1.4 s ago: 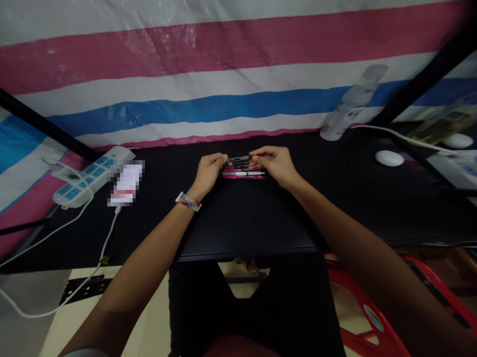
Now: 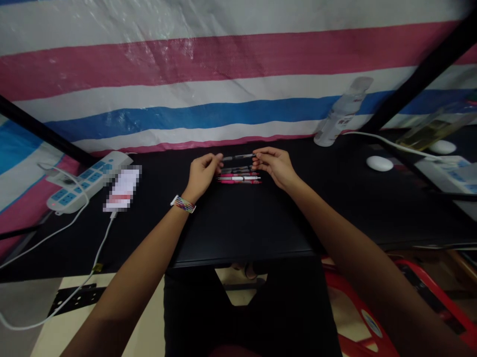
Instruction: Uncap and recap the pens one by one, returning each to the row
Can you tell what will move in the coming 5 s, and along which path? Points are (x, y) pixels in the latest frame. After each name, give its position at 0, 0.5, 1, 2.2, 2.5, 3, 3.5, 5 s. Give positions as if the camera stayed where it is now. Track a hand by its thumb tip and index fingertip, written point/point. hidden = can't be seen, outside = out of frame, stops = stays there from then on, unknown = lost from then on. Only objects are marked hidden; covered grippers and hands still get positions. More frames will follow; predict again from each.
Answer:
left hand: (223, 153)/(222, 166) (216, 155)/(215, 152) (215, 152)/(215, 155) (225, 155)/(223, 167) (225, 159)/(224, 153) stops

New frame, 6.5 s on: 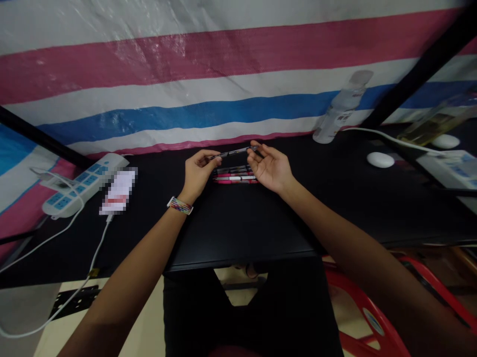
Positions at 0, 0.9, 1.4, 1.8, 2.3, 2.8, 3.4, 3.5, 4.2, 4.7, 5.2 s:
black gel pen: (235, 152) (234, 162) (234, 165) (234, 166) (234, 166) (233, 172) (229, 182) (227, 184) (230, 183) stops
red gel pen: (236, 182) (236, 182) (236, 182) (236, 182) (236, 183) (235, 192) (232, 203) (229, 204) (241, 204) (230, 156) (232, 161)
white gel pen: (237, 178) (237, 178) (237, 178) (237, 178) (237, 179) (235, 187) (232, 198) stops
bunch of black and red pens: (236, 172) (236, 172) (236, 172) (236, 172) (235, 173) (233, 181) (228, 192) (224, 194) (231, 193) stops
left hand: (222, 158)/(219, 154) (218, 162)/(222, 161) (217, 166)/(223, 165) (218, 166)/(223, 163) (223, 158)/(226, 153) (222, 169)/(226, 169) (218, 179)/(222, 179) (217, 178)/(221, 180) (235, 203)/(238, 195) (227, 156)/(226, 153) (229, 165)/(225, 162)
right hand: (258, 145)/(253, 143) (249, 161)/(244, 161) (249, 164)/(241, 165) (249, 164)/(242, 164) (246, 159)/(239, 156) (246, 166)/(238, 165) (239, 185)/(235, 188) (238, 193)/(236, 199) (243, 203)/(242, 205) (233, 154)/(236, 152) (236, 158)/(240, 156)

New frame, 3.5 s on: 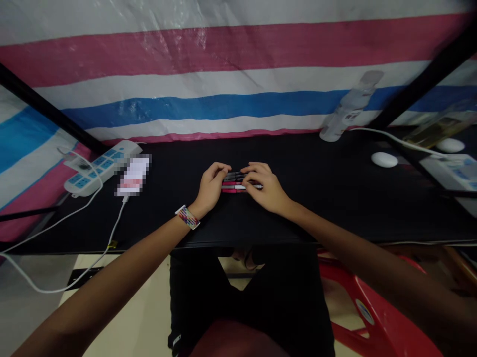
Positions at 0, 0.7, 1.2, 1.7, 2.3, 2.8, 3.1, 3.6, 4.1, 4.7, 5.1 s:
red gel pen: (238, 191) (249, 191) (242, 145) (242, 151) (239, 150) (239, 149) (241, 148) (239, 147) (239, 143) stops
left hand: (227, 168)/(230, 169) (244, 189)/(248, 183) (238, 146)/(237, 144) (238, 155)/(235, 152) (238, 153)/(235, 147) (230, 139)/(227, 153) (233, 143)/(227, 148) (223, 137)/(220, 155) (220, 146)/(218, 143) stops
right hand: (247, 182)/(244, 188) (251, 191)/(250, 192) (245, 144)/(247, 143) (246, 149)/(249, 148) (247, 149)/(251, 147) (248, 149)/(252, 146) (249, 148)/(252, 145) (252, 148)/(254, 144) (260, 145)/(258, 141) (264, 143)/(262, 139) (264, 144)/(262, 140)

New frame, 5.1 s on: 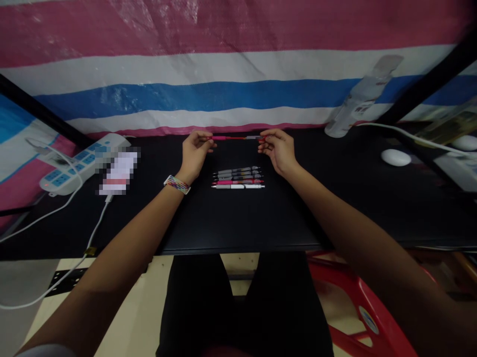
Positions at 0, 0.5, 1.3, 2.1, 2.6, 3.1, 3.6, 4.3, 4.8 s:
left hand: (213, 142)/(210, 136) (220, 146)/(218, 141) (225, 145)/(227, 143) (227, 147)/(228, 142) (228, 143)/(229, 145) (230, 149)/(230, 142) (228, 146)/(230, 145) (228, 143)/(227, 139) (229, 143)/(226, 140)
right hand: (264, 139)/(262, 135) (257, 143)/(255, 139) (253, 145)/(250, 140) (253, 145)/(249, 141) (250, 145)/(247, 141) (255, 145)/(250, 141) (252, 144)/(250, 140) (265, 127)/(252, 132) (263, 133)/(256, 130)

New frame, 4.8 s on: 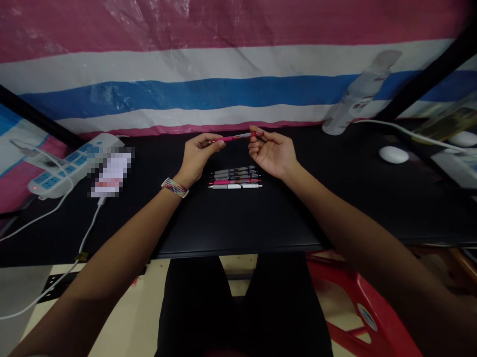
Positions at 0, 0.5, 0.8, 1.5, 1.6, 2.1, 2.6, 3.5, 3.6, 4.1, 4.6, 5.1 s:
red gel pen: (238, 137) (237, 137) (236, 135) (236, 136) (236, 136) (236, 137) (235, 144) (236, 164) stops
left hand: (225, 142)/(222, 139) (224, 142)/(221, 139) (223, 140)/(219, 139) (223, 142)/(221, 140) (223, 142)/(221, 140) (223, 143)/(220, 140) (225, 144)/(224, 144) (230, 165)/(233, 167) stops
right hand: (260, 132)/(252, 128) (259, 127)/(251, 128) (260, 127)/(251, 128) (258, 128)/(250, 129) (261, 127)/(252, 128) (258, 127)/(253, 128) (246, 136)/(244, 140) (243, 162)/(237, 163) (243, 163)/(240, 163) (242, 163)/(240, 166) stops

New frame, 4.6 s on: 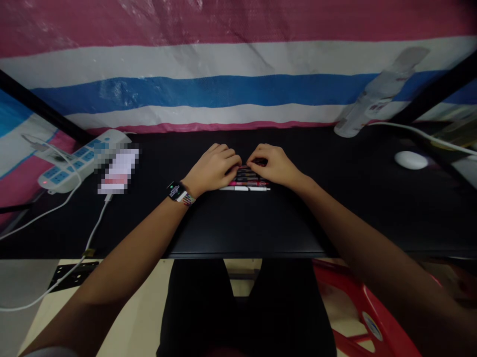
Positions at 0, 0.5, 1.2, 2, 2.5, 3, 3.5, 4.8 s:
white gel pen: (244, 188) (244, 188) (236, 188) (243, 181) (244, 152) (244, 151) (240, 147) (243, 141)
left hand: (237, 167)/(240, 169) (237, 167)/(239, 169) (234, 167)/(234, 169) (241, 158)/(240, 165) (239, 155)/(238, 154) (240, 153)/(244, 153) (237, 147)/(238, 144) (233, 141)/(226, 140)
right hand: (249, 164)/(247, 168) (250, 165)/(248, 168) (240, 181)/(250, 188) (244, 181)/(240, 183) (253, 148)/(256, 154) (252, 144)/(255, 147) (251, 145)/(252, 145) (257, 141)/(260, 138)

